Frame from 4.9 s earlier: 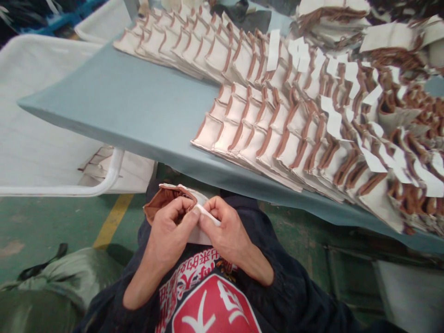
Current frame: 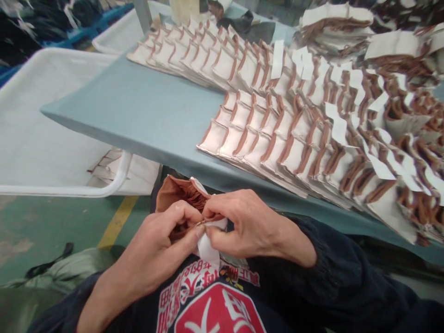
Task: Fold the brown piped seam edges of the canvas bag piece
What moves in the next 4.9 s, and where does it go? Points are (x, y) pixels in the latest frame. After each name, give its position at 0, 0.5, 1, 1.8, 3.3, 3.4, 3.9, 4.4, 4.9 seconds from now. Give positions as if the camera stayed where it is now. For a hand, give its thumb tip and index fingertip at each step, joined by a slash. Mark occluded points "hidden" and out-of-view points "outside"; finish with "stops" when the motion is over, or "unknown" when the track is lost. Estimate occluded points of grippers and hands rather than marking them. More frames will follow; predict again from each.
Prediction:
cream canvas bag piece with brown lining: (194, 209) (186, 213) (187, 212) (192, 210) (189, 209) (192, 209) (200, 216) (208, 214) (213, 214)
white label strip: (208, 248) (204, 248) (206, 249) (206, 247) (209, 250) (208, 252) (216, 264) (189, 244) hidden
left hand: (199, 224)/(200, 233) (187, 237)/(204, 235) (188, 235)/(210, 233) (196, 232)/(202, 241) (200, 228)/(197, 241) (196, 216)/(198, 241) (203, 236)/(189, 265) (182, 217)/(170, 240) (203, 192)/(213, 190)
right hand: (215, 231)/(211, 231) (208, 236)/(206, 241) (204, 235)/(206, 235) (214, 230)/(208, 237) (206, 228)/(212, 234) (205, 229)/(213, 236) (215, 242)/(208, 226) (224, 207)/(225, 209) (215, 204)/(227, 205)

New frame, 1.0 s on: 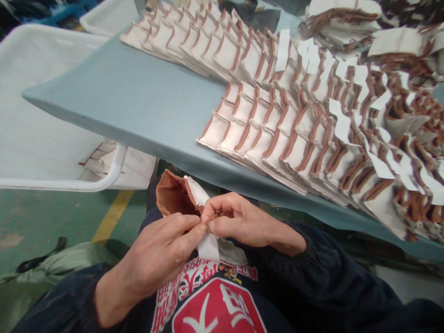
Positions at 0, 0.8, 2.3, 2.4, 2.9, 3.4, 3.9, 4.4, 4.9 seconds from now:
cream canvas bag piece with brown lining: (189, 209) (194, 207) (192, 206) (194, 207) (203, 214) (209, 211) (219, 213) (202, 219) (195, 218)
white label strip: (209, 247) (208, 245) (213, 250) (212, 251) (220, 264) (191, 243) hidden hidden hidden
left hand: (190, 233)/(213, 231) (198, 230)/(204, 238) (204, 227)/(199, 239) (199, 214)/(200, 239) (205, 234)/(192, 265) (184, 214)/(170, 238) (208, 189)/(220, 188) (202, 197)/(203, 218) (198, 207)/(196, 230)
right hand: (207, 233)/(208, 233) (216, 228)/(210, 235) (209, 227)/(215, 232) (208, 228)/(216, 235) (219, 241)/(211, 224) (226, 204)/(226, 206) (222, 202)/(233, 203) (216, 210)/(226, 211) (203, 221)/(219, 214)

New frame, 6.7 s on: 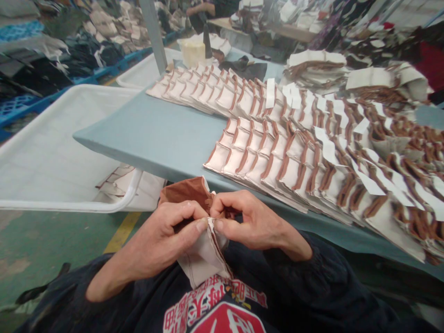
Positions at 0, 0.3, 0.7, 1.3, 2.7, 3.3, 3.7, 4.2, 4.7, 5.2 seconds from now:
cream canvas bag piece with brown lining: (197, 231) (198, 232) (196, 229) (190, 218) (200, 230) (200, 230) (199, 229) (194, 222) (187, 208) (187, 206)
left hand: (205, 219)/(204, 237) (207, 221)/(208, 239) (202, 214)/(202, 232) (196, 217)/(197, 236) (207, 226)/(205, 239) (207, 218)/(203, 235) (206, 215)/(204, 233) (202, 212)/(206, 221) (205, 216)/(208, 225) (208, 219)/(212, 228)
right hand: (217, 226)/(219, 229) (212, 223)/(219, 227) (213, 218)/(214, 221) (212, 219)/(209, 223) (208, 225)/(216, 227) (208, 220)/(214, 224) (209, 218)/(214, 223) (214, 216)/(212, 222) (216, 216)/(212, 223) (219, 216)/(218, 228)

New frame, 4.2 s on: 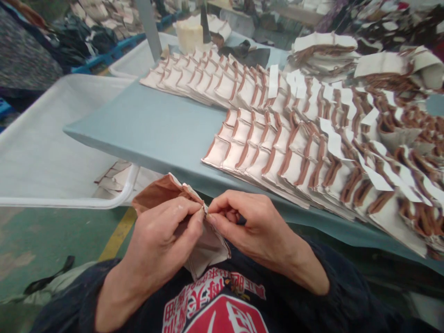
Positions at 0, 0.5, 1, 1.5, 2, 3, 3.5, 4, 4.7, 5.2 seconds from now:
cream canvas bag piece with brown lining: (191, 222) (183, 207) (184, 204) (190, 215) (201, 217) (197, 206) (200, 209) (207, 214) (204, 215) (197, 212)
left hand: (199, 211)/(204, 220) (203, 215)/(206, 225) (206, 218)/(210, 227) (205, 220)/(212, 230) (213, 223)/(202, 238) (213, 220)/(217, 230) (215, 222)/(217, 233) (218, 222)/(207, 236) (212, 222)/(210, 237) (209, 224)/(209, 236)
right hand: (212, 215)/(210, 222) (214, 215)/(210, 222) (218, 215)/(217, 227) (217, 225)/(218, 226) (220, 226)/(221, 229) (220, 221)/(221, 231) (225, 227)/(230, 230) (223, 227)/(227, 232) (222, 226)/(227, 231) (215, 223)/(218, 230)

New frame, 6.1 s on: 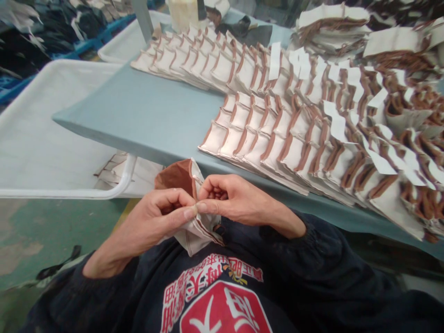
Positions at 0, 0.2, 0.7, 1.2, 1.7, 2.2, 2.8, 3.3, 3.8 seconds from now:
cream canvas bag piece with brown lining: (189, 205) (187, 206) (187, 205) (199, 206) (196, 215) (197, 219) (198, 216) stops
left hand: (203, 210)/(190, 222) (199, 213)/(190, 224) (186, 198)/(177, 218) (199, 211)/(185, 234) (198, 214)/(189, 222) (202, 199)/(184, 210) (203, 201)/(188, 212) (204, 201)/(190, 208) (202, 192)/(193, 206)
right hand: (187, 214)/(203, 207) (187, 215)/(202, 210) (192, 213)/(185, 184) (188, 230)/(211, 216) (195, 208)/(212, 212) (196, 202)/(209, 193) (209, 194)/(210, 193) (207, 194)/(213, 200) (209, 191)/(211, 197)

